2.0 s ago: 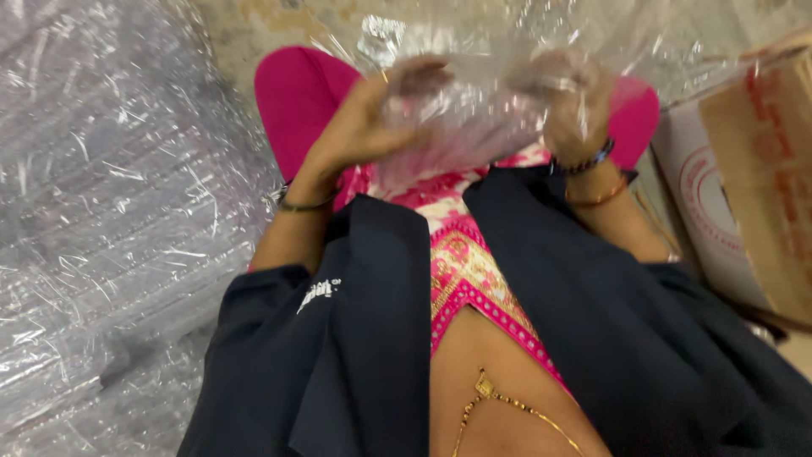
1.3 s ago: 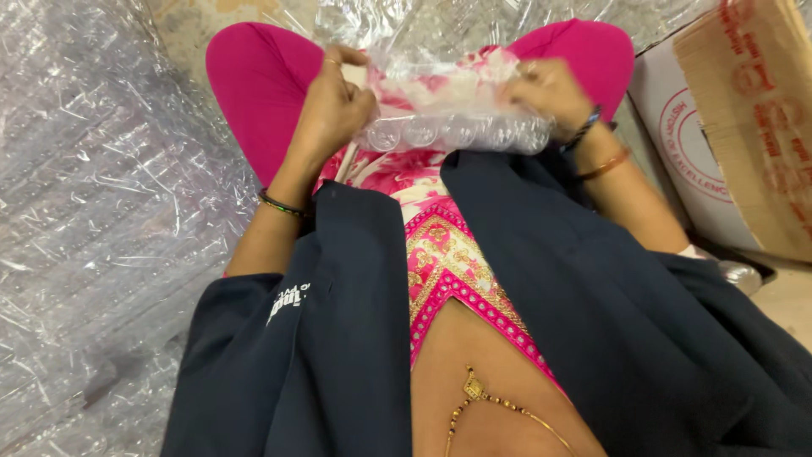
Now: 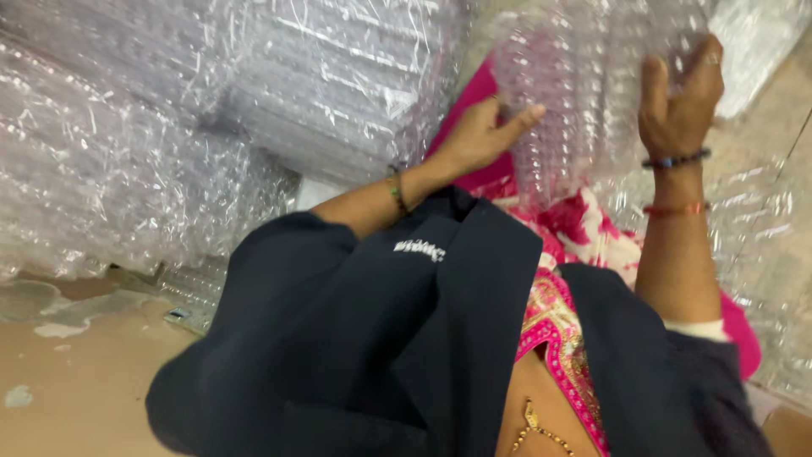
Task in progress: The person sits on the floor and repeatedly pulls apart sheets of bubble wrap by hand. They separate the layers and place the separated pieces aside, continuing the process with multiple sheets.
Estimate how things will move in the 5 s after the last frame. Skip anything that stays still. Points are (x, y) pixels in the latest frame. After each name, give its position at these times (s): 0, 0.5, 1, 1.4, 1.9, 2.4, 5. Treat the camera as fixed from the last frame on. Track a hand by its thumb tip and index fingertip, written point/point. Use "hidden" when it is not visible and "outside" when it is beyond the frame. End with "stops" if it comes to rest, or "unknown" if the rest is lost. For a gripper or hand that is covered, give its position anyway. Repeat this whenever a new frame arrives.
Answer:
clear bag packed with stacked plastic cups: (590, 89) outside outside outside outside stops
left hand: (536, 111)/(515, 123) outside outside outside (603, 194)/(673, 175) (578, 239)/(624, 234) (571, 199)/(596, 172)
right hand: (656, 65)/(683, 37) outside outside (588, 46)/(606, 13) outside (759, 301)/(778, 342) (610, 189)/(622, 183)

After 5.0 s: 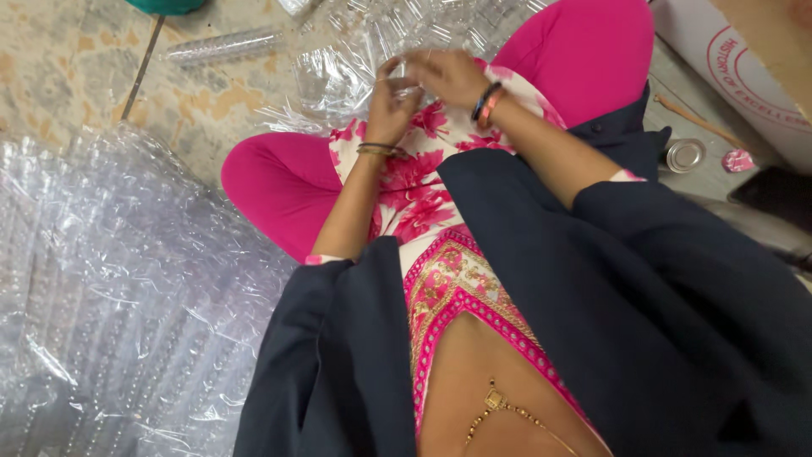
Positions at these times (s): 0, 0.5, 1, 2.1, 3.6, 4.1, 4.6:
stack of small clear plastic cups: (406, 86) (357, 114) (380, 97) (346, 103) hidden hidden hidden
left hand: (417, 91)/(394, 54) (344, 100)/(346, 86) (393, 109)/(375, 70) (327, 94)/(318, 70) (437, 150)/(425, 97) unknown

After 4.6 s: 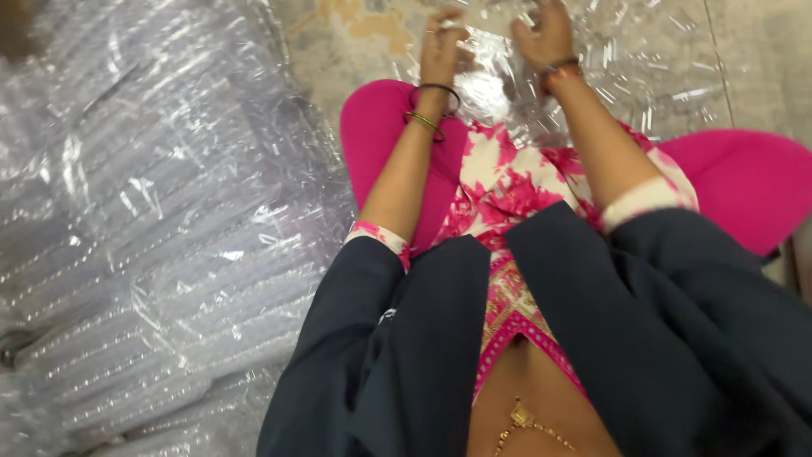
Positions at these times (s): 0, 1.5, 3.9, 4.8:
stack of small clear plastic cups: hidden (495, 159) (533, 198) (518, 197)
left hand: (474, 5)/outside (511, 113)/(511, 102) (543, 214)/(548, 191) (542, 140)/(553, 125)
right hand: (511, 17)/outside (540, 59)/(554, 64) (633, 177)/(627, 181) (531, 117)/(534, 88)

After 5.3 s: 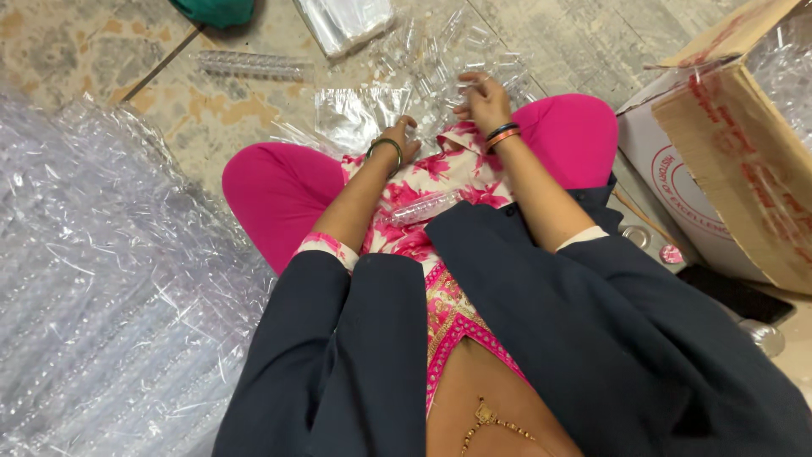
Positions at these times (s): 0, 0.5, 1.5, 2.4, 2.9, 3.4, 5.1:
stack of small clear plastic cups: (424, 208) (424, 208) (428, 200) (454, 198) (442, 197) stops
left hand: (430, 141)/(419, 117) (364, 81)/(352, 77) (453, 165)/(447, 139) (458, 197)/(475, 179) (411, 164)/(408, 145) (406, 105)/(409, 97) (439, 157)/(439, 134)
right hand: (467, 90)/(456, 70) (448, 104)/(459, 85) (460, 119)/(459, 101) (460, 106)/(474, 78) (402, 42)/(418, 26) (428, 67)/(437, 42) (475, 133)/(453, 132)

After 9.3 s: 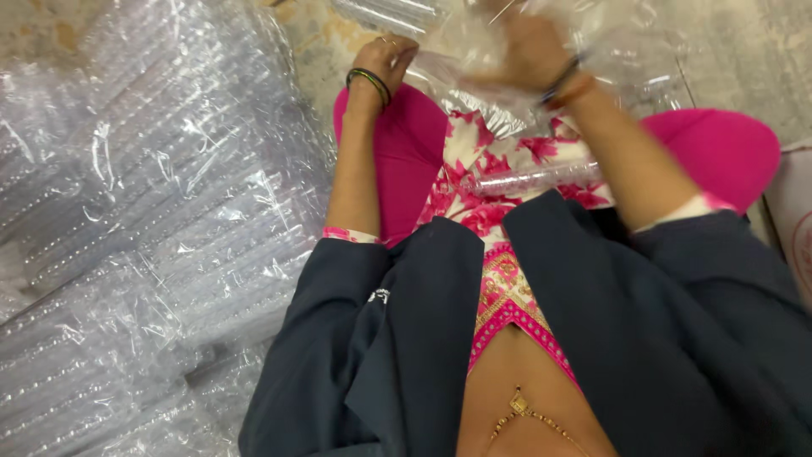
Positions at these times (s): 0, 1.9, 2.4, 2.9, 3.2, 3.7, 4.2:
empty clear plastic bag: (488, 70) hidden (588, 87) (552, 57) (526, 96) (505, 98) (540, 79)

